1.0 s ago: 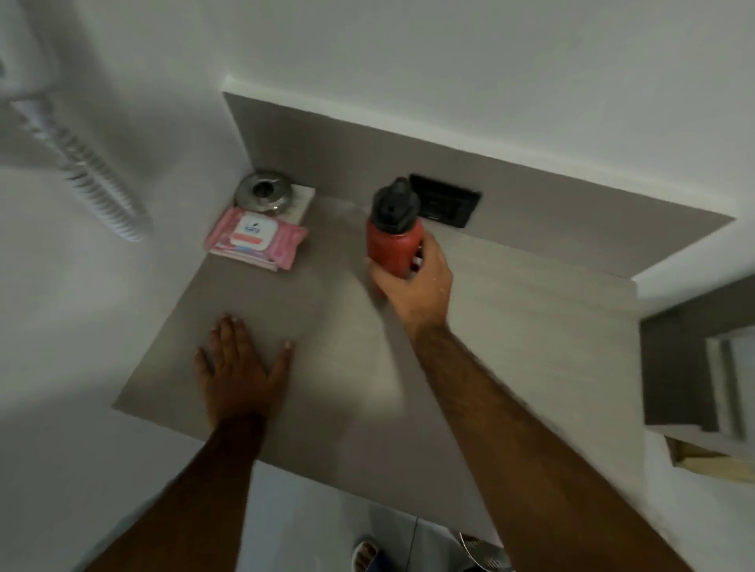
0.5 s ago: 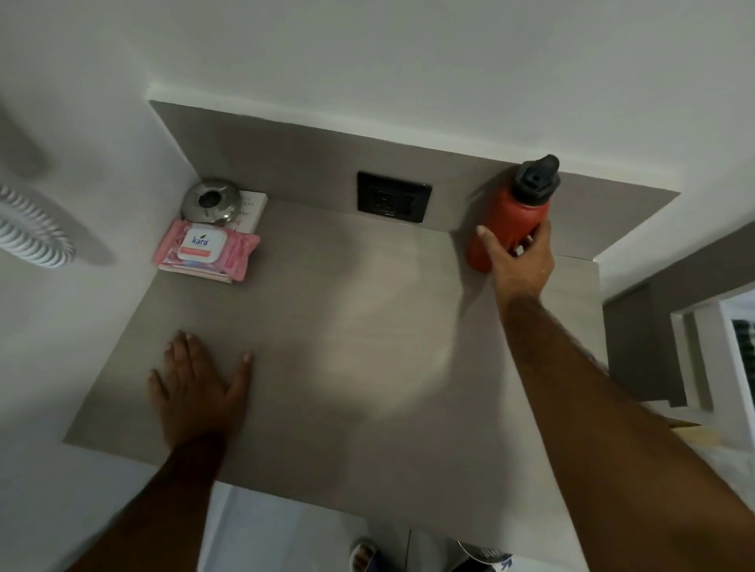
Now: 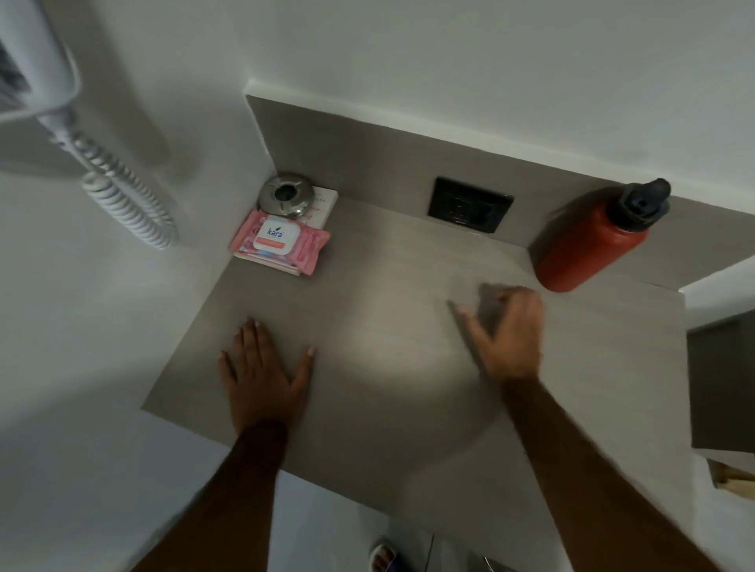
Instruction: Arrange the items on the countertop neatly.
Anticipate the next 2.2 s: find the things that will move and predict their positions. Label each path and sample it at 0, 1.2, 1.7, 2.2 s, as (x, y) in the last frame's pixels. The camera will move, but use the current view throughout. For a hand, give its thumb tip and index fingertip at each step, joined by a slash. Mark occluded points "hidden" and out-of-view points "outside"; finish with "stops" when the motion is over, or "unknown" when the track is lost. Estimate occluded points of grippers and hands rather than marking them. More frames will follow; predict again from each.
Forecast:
pink pack of wet wipes: (280, 241) (463, 246) stops
right hand: (458, 304)/(493, 293) (478, 261)/(485, 245) (313, 225)/(313, 185) (294, 216)/(300, 191)

